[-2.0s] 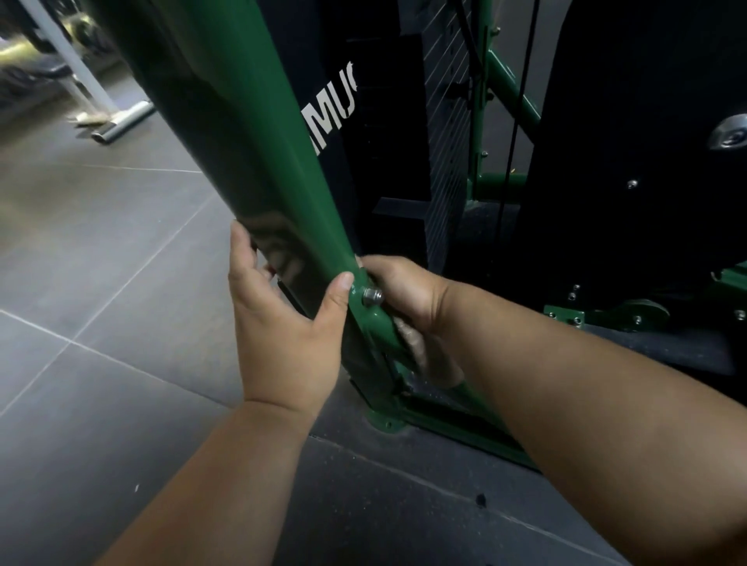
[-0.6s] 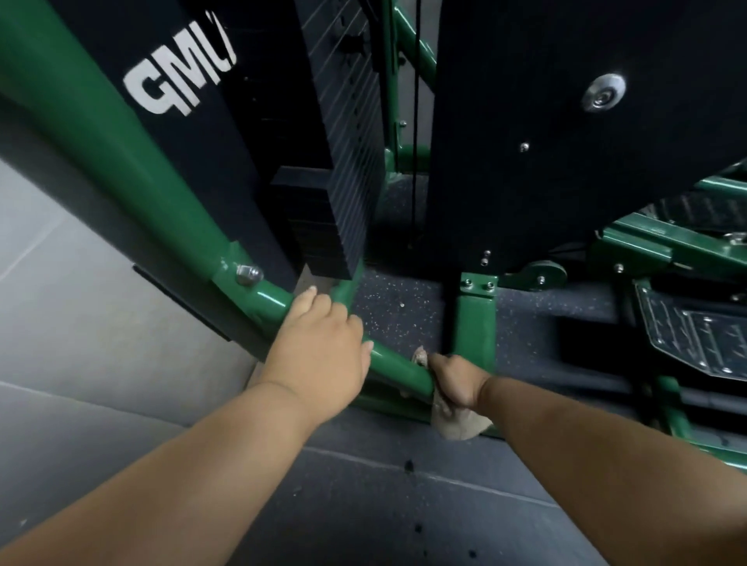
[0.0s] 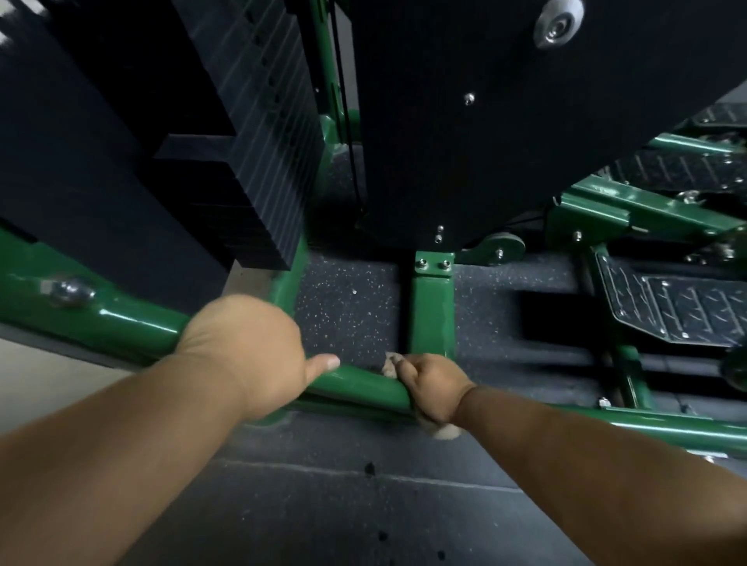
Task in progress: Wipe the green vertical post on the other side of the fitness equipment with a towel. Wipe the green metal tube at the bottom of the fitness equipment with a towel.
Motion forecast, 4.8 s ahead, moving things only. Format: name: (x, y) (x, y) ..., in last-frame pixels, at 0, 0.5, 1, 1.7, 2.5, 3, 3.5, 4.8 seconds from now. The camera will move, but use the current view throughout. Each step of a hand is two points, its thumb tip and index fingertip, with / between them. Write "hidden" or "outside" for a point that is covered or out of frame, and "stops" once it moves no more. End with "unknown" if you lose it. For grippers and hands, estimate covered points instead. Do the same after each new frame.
beige towel: (434, 422) (428, 376) (413, 306) (424, 330) (428, 316) (438, 320) (432, 308) (434, 256)
left hand: (342, 354)/(262, 368) (332, 390)/(269, 366) (328, 395)/(274, 360) (332, 384)/(278, 354) (331, 385)/(278, 353) (329, 385)/(271, 359) (330, 385)/(269, 358) (332, 383)/(275, 355)
right hand: (399, 359)/(405, 384) (416, 383)/(402, 382) (418, 311)/(413, 285) (393, 377)/(399, 363) (422, 335)/(425, 305) (424, 337)/(458, 312) (421, 326)/(451, 289) (431, 282)/(422, 251)

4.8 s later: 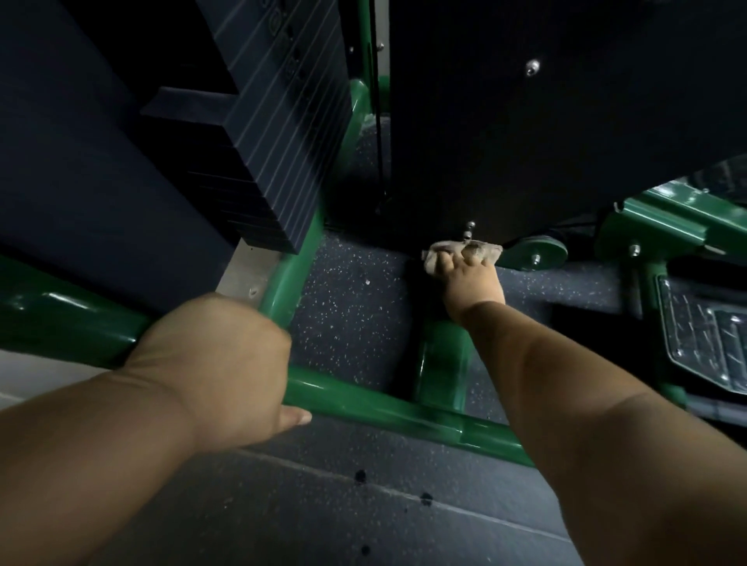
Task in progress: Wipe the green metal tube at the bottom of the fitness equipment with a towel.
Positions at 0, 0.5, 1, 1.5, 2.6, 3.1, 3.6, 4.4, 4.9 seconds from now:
beige towel: (460, 254) (477, 259) (475, 276) (449, 322) (470, 399) (529, 419) (474, 420) (588, 454) (520, 441)
left hand: (318, 407)/(258, 363) (316, 407)/(253, 365) (320, 413)/(252, 370) (320, 411)/(252, 370) (322, 411)/(249, 375) (325, 413)/(247, 378) (323, 416)/(253, 380) (358, 427)/(316, 383) (363, 423)/(312, 376)
right hand: (453, 284)/(447, 247) (478, 310)/(477, 264) (484, 305)/(485, 293) (442, 364)/(460, 363) (507, 425)/(482, 403) (561, 439)/(552, 410) (504, 436)/(487, 394) (607, 513)/(592, 445) (580, 510)/(519, 459)

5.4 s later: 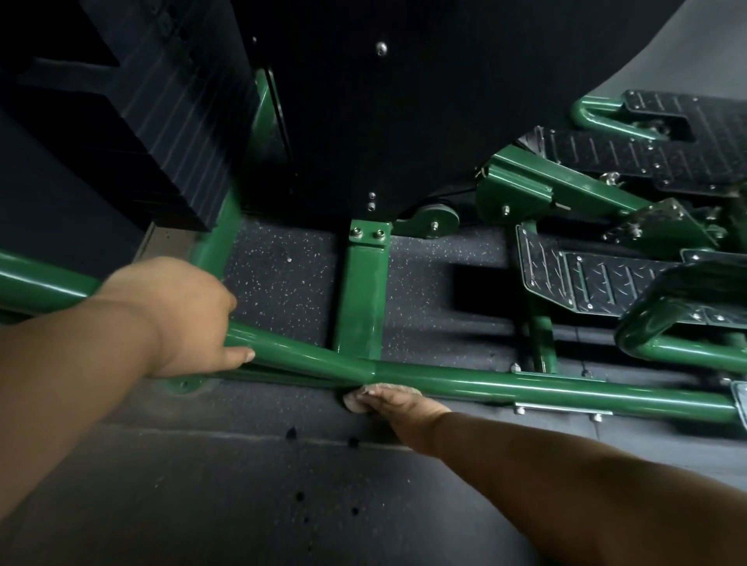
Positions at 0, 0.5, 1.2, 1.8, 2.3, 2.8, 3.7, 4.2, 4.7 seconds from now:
beige towel: (373, 396) (377, 390) (525, 379) (544, 367) (525, 360) (541, 328) (539, 343) (569, 368) (577, 367)
left hand: (265, 345)/(218, 321) (266, 343)/(223, 318) (310, 362)/(280, 337) (304, 358)/(275, 339) (307, 356)/(279, 339) stops
right hand: (412, 400)/(384, 366) (379, 426)/(357, 418) (547, 383)/(532, 367) (565, 376)/(565, 371) (530, 368)/(527, 366) (556, 339)/(556, 339) (546, 361)/(542, 360) (573, 382)/(577, 369) (583, 403)/(560, 365)

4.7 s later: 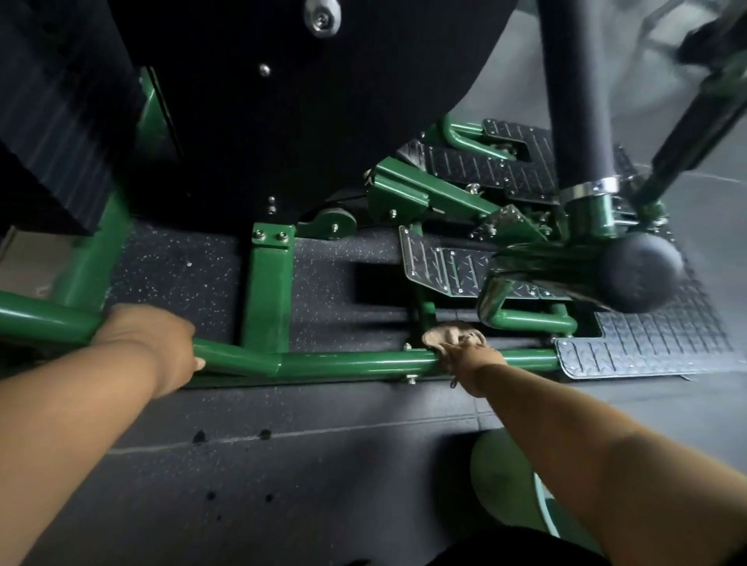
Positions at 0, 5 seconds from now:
beige towel: (451, 340) (419, 343)
left hand: (207, 355)/(181, 340) (672, 200)/(604, 191)
right hand: (456, 368)/(439, 340) (421, 331)/(406, 347)

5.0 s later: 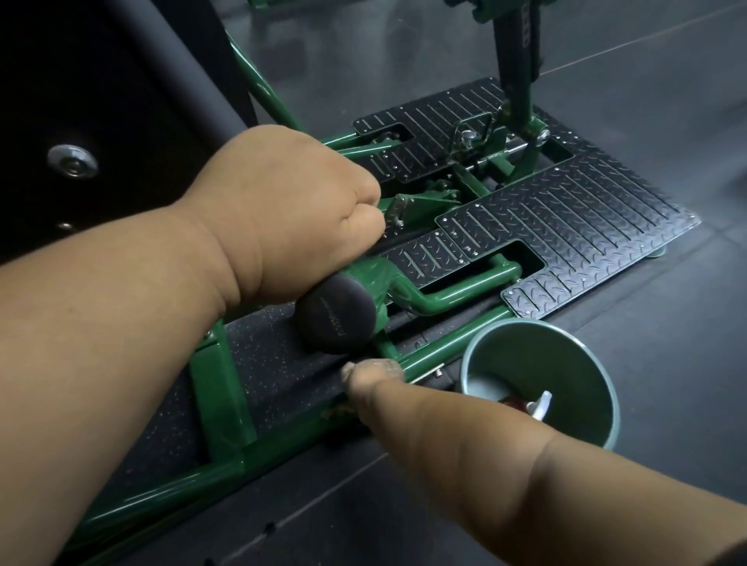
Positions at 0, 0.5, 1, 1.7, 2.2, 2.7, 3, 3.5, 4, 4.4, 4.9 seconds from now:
beige towel: (364, 371) (390, 317) (390, 267) (387, 250) (384, 241) (381, 232) (385, 243) (376, 248) (364, 248) (381, 247) (328, 275)
left hand: (369, 207)/(332, 216) (369, 205)/(332, 215) (372, 207)/(330, 213) (352, 188)/(360, 175) (353, 197)/(353, 186) (353, 206)/(325, 221) (357, 198)/(346, 213) (361, 204)/(341, 231) (347, 227)/(337, 232) (327, 174)/(322, 178) (281, 120)/(262, 150)
right hand: (359, 360)/(356, 380) (395, 317)/(381, 303) (397, 271)/(380, 277) (405, 277)/(375, 256) (356, 253)/(352, 272) (370, 247)/(350, 256) (374, 254)/(359, 268) (376, 257)/(364, 257) (363, 250)/(354, 267) (372, 242)/(357, 248) (320, 258)/(348, 286)

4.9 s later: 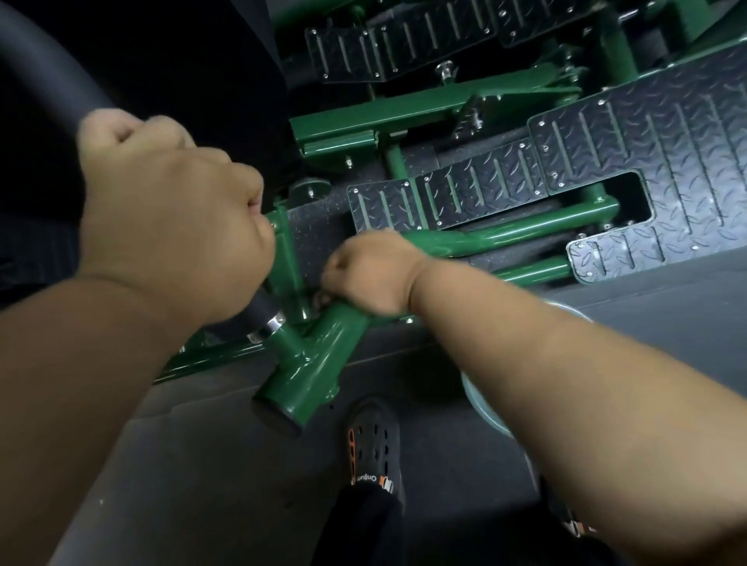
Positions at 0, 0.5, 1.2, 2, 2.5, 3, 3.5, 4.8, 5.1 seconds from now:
beige towel: (323, 294) (413, 216) (470, 221) (510, 215) (571, 199) (571, 202) (510, 248) (399, 272) (365, 322)
left hand: (248, 192)/(235, 222) (247, 218)/(217, 242) (397, 299)/(397, 233) (371, 296)/(398, 222) (372, 296)/(400, 221) (387, 290)/(403, 222) (375, 292)/(400, 221) (333, 330)/(341, 298) (265, 343)/(297, 297)
right hand: (317, 277)/(341, 304) (419, 224)/(406, 233) (461, 233)/(452, 226) (491, 222)/(493, 211) (541, 209)/(547, 198) (549, 212)/(554, 202) (521, 211)/(518, 218) (412, 243)/(407, 232) (374, 310)/(344, 294)

